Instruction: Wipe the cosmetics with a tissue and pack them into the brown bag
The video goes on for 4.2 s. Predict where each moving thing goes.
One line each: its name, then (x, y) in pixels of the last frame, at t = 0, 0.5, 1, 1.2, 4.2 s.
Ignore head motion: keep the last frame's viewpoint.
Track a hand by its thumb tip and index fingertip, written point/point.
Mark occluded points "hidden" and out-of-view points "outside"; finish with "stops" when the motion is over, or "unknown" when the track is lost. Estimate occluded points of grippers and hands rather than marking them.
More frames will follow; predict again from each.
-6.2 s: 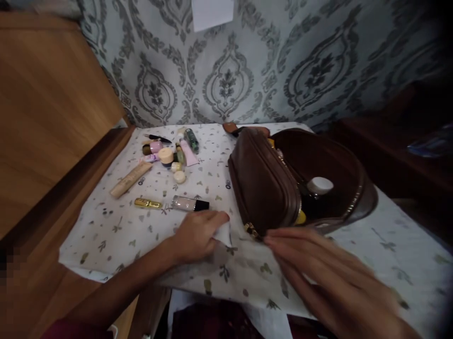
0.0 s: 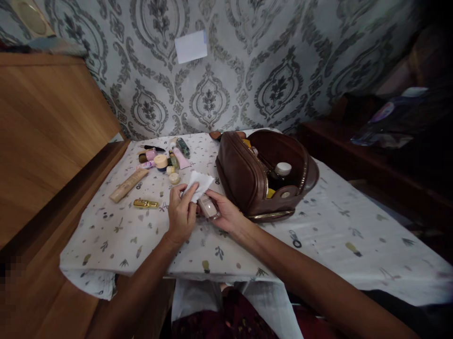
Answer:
white tissue: (199, 184) (222, 208) (218, 205) (224, 220) (199, 187)
foundation bottle with black cap: (207, 206) (208, 200) (208, 195) (209, 192) (206, 205)
left hand: (191, 201)/(198, 184) (205, 215)/(221, 204) (203, 216)/(218, 201) (208, 229)/(228, 219) (196, 201)/(199, 180)

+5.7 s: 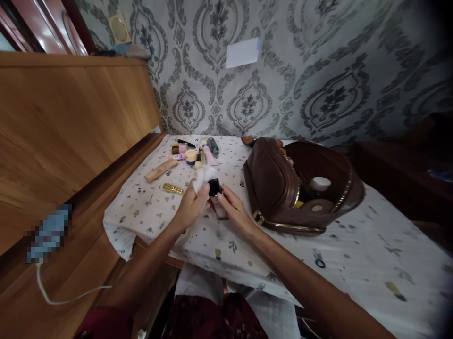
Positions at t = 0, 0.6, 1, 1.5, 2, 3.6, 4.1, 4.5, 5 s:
white tissue: hidden (214, 183) (231, 199) (231, 199) (231, 193) (243, 203) (243, 202) (243, 203) (243, 205)
foundation bottle with black cap: (217, 199) (226, 199) (229, 184) (235, 186) (257, 185) (326, 196) (333, 195) (333, 197) (332, 200)
right hand: (216, 192)/(214, 187) (226, 186)/(220, 191) (232, 182)/(231, 185) (234, 179)/(227, 184) (253, 188)/(251, 180) (328, 196)/(322, 192) (338, 198)/(316, 194) (358, 194)/(315, 191) (372, 202)/(342, 203)

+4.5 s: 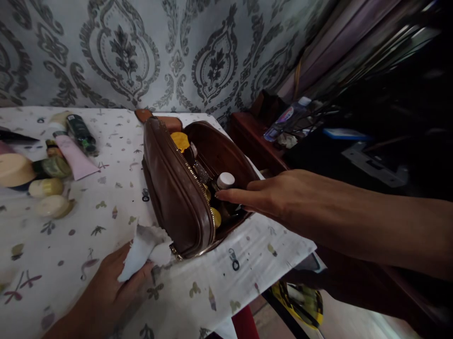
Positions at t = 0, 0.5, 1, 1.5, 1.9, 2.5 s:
foundation bottle with black cap: (235, 199) (235, 201) (229, 210) (229, 210) (229, 210) hidden
left hand: (150, 257)/(148, 270) (148, 263)/(154, 254) (151, 262)/(158, 257) (150, 261)/(157, 256) (151, 259)/(153, 266) (152, 259)/(150, 266)
right hand: (259, 200)/(222, 205) (267, 203)/(244, 207) unknown

